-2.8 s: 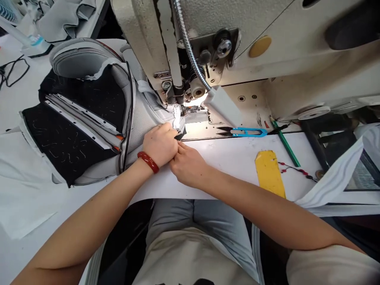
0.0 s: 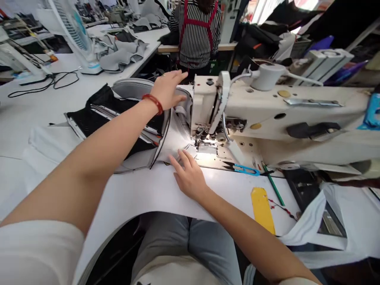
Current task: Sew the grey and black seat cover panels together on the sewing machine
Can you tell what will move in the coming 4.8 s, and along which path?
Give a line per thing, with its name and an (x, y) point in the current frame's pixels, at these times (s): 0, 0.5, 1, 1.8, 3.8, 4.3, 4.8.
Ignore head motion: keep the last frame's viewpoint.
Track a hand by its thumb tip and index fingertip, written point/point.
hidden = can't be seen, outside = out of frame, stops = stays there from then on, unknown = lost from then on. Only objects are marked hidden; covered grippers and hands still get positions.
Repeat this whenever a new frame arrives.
sewn grey and black seat cover: (134, 127) (130, 119) (102, 164) (120, 189) hidden hidden hidden
left hand: (185, 103)/(182, 100) (112, 84)/(104, 86) outside/(28, 280) outside unknown
right hand: (178, 173)/(172, 161) (128, 167)/(122, 155) outside (39, 159)/(77, 141) unknown

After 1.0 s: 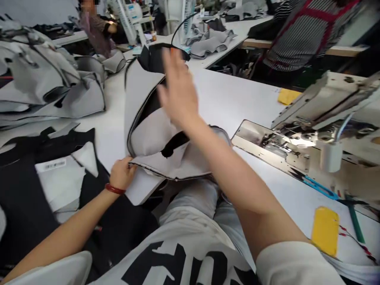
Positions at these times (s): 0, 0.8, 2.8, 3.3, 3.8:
sewn grey and black seat cover: (166, 127) (171, 151) outside outside hidden
black seat cover panel with orange stripe: hidden hidden hidden outside (17, 74)
left hand: (135, 167)/(137, 166) (102, 164)/(97, 162) outside unknown
right hand: (162, 94)/(163, 68) (183, 99)/(194, 98) unknown

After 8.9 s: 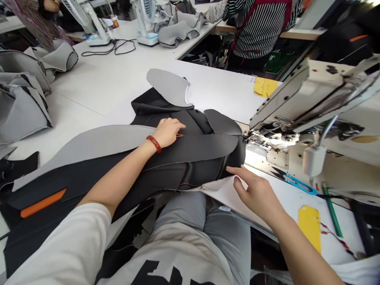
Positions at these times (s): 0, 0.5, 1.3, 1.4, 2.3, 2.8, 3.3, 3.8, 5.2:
black seat cover panel with orange stripe: (134, 174) (142, 157) (159, 151) (161, 149) (165, 148) (167, 147) (167, 154) (162, 154) (163, 165)
long grey and black side panel: (122, 144) (145, 136) (165, 128) (168, 128) (175, 127) (177, 127) (173, 126) (177, 132) (177, 141)
left hand: (180, 129)/(186, 129) (220, 148)/(223, 148) (229, 155)/(236, 156) (232, 155)/(239, 154) (239, 150)/(243, 151) (240, 149)/(243, 151) (231, 153)/(231, 143) (237, 161)/(235, 161) (242, 158)/(238, 159)
right hand: (234, 177)/(224, 172) (205, 180)/(203, 182) (222, 175)/(218, 167) (223, 175)/(218, 168) (230, 168)/(224, 166) (231, 165)/(225, 161) (225, 174)/(220, 176) (226, 179)/(220, 177) (233, 169)/(226, 167)

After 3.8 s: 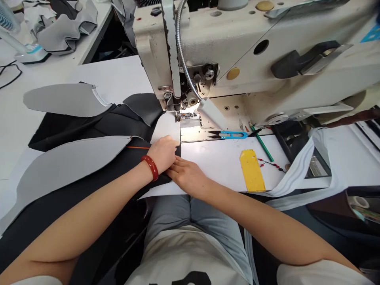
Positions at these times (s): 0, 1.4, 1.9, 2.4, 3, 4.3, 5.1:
black seat cover panel with orange stripe: (95, 186) (103, 197) (104, 197) (123, 208) (115, 211) (103, 195) (141, 226)
long grey and black side panel: (83, 158) (85, 169) (102, 172) (106, 175) (98, 171) (89, 143) (93, 161)
left hand: (174, 147)/(177, 147) (176, 142)/(177, 144) (169, 141)/(175, 131) (171, 140)/(177, 137) (177, 136)/(179, 134) (171, 131)/(175, 132) (171, 135)/(175, 136)
right hand: (169, 172)/(166, 172) (175, 157)/(172, 157) (151, 203)/(140, 188) outside (178, 153)/(174, 150) (148, 150)/(143, 150) (189, 280)/(176, 281)

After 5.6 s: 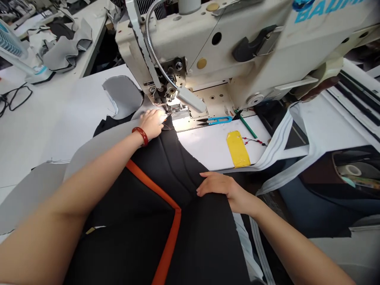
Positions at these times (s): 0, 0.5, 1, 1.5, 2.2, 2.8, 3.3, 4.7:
black seat cover panel with orange stripe: (163, 202) (179, 201) (173, 199) (169, 203) (177, 197) (176, 188) (169, 184) (151, 195)
long grey and black side panel: (104, 146) (108, 133) (100, 134) (93, 130) (105, 148) (115, 144) (121, 136) (116, 146)
left hand: (162, 122)/(163, 115) (164, 127)/(170, 123) (165, 117)/(168, 120) (166, 124)/(169, 126) (167, 124)/(170, 122) (166, 129)/(169, 127) (167, 119)/(169, 118) (91, 151)/(91, 146)
right hand: (207, 201)/(201, 199) (225, 180)/(209, 180) (223, 177)/(205, 179) (189, 158)/(185, 141) (196, 151)/(187, 146) (192, 138)/(184, 135) (184, 135)/(178, 131) (195, 191)/(198, 191)

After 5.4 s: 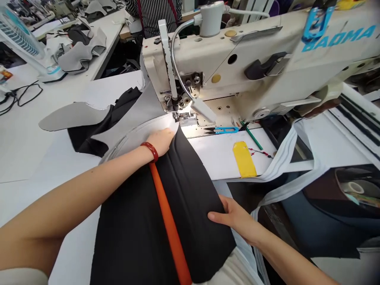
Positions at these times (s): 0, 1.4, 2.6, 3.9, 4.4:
black seat cover panel with orange stripe: (161, 194) (150, 177) (147, 184) (156, 175) (156, 180)
long grey and black side panel: (137, 139) (145, 137) (142, 140) (142, 136) (145, 137)
white strip: hidden hidden (265, 165) (188, 175) (191, 184)
left hand: (162, 141)/(171, 137) (173, 132)/(173, 134) (177, 139)/(176, 135) (174, 135)/(175, 132) (175, 134)/(177, 131)
right hand: (210, 217)/(201, 202) (167, 204)/(166, 193) (281, 168)/(273, 163) (182, 156)/(177, 143) (178, 169)/(169, 162)

